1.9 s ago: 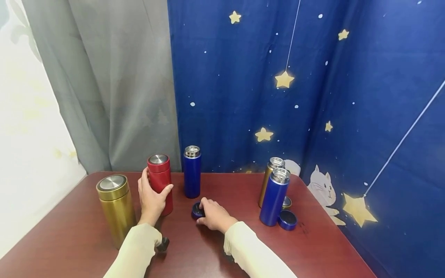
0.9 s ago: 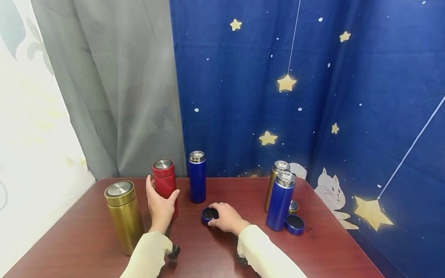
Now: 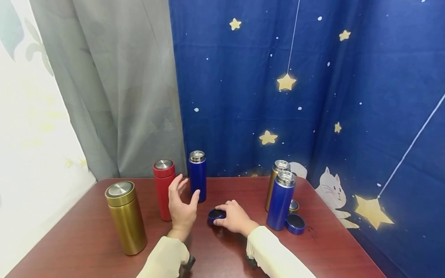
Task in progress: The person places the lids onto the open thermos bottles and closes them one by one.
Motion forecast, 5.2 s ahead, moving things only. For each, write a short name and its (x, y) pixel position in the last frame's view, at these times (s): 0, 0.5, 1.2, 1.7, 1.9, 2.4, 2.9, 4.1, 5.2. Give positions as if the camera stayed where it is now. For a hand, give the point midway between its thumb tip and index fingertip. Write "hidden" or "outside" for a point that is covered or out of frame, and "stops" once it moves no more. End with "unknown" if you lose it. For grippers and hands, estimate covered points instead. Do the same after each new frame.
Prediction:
blue thermos bottle: (198, 178) (198, 178) (197, 178) (198, 177) (198, 178) (198, 178) (200, 181) (203, 189) (206, 194)
blue thermos lid: (216, 217) (220, 213) (222, 206) (224, 201) (224, 201) (224, 198) (223, 196) (221, 186) (221, 179)
left hand: (185, 184) (190, 177) (188, 171) (190, 169) (190, 169) (192, 171) (193, 174) (198, 182) (203, 187)
right hand: (210, 217) (212, 212) (215, 204) (219, 198) (219, 197) (218, 194) (217, 193) (217, 184) (219, 178)

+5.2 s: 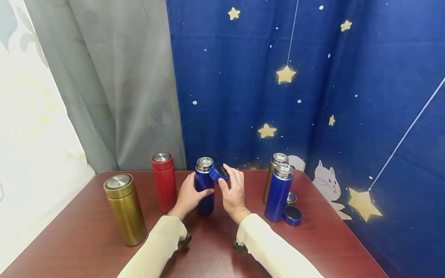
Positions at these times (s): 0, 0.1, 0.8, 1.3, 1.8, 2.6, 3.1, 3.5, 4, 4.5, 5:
blue thermos bottle: (205, 187) (205, 188) (207, 191) (209, 193) (210, 195) (212, 197) stops
blue thermos lid: (219, 173) (219, 172) (219, 167) (218, 166) (216, 165) (211, 169) stops
left hand: (202, 181) (202, 181) (206, 185) (208, 188) (208, 189) (209, 190) (208, 186) (208, 181) stops
right hand: (217, 172) (218, 171) (217, 167) (215, 166) (212, 164) (204, 168) (206, 171) (208, 172) (205, 173) (204, 172) (208, 172)

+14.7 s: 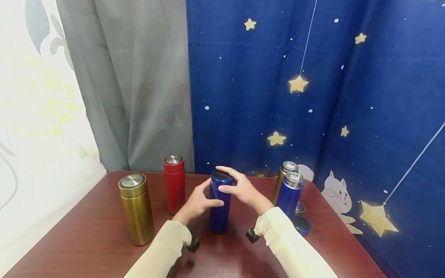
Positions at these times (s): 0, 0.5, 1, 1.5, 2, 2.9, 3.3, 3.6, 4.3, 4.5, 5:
blue thermos bottle: (220, 205) (220, 205) (219, 205) (219, 205) (219, 203) (213, 194) (211, 190) (210, 189) (208, 186) stops
blue thermos lid: (222, 177) (222, 177) (221, 178) (221, 177) (221, 176) (214, 168) (212, 165) (210, 164) (208, 161) stops
left hand: (218, 189) (218, 189) (217, 188) (216, 187) (215, 187) (209, 178) (206, 176) (205, 175) (202, 173) stops
right hand: (214, 177) (214, 178) (213, 178) (212, 177) (215, 176) (219, 183) (219, 191) (220, 195) (232, 203) (237, 205) (245, 209)

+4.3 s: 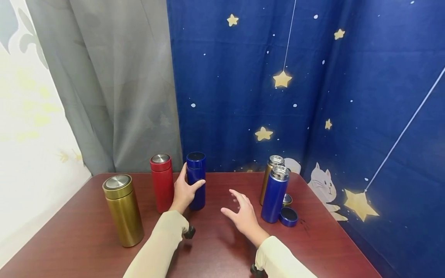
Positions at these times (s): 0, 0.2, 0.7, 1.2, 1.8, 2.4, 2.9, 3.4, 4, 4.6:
blue thermos bottle: (197, 184) (196, 183) (195, 182) (194, 181) (193, 180) (193, 179) stops
right hand: (221, 200) (226, 201) (235, 204) (244, 208) (256, 213) (269, 218) (277, 219) (284, 218) stops

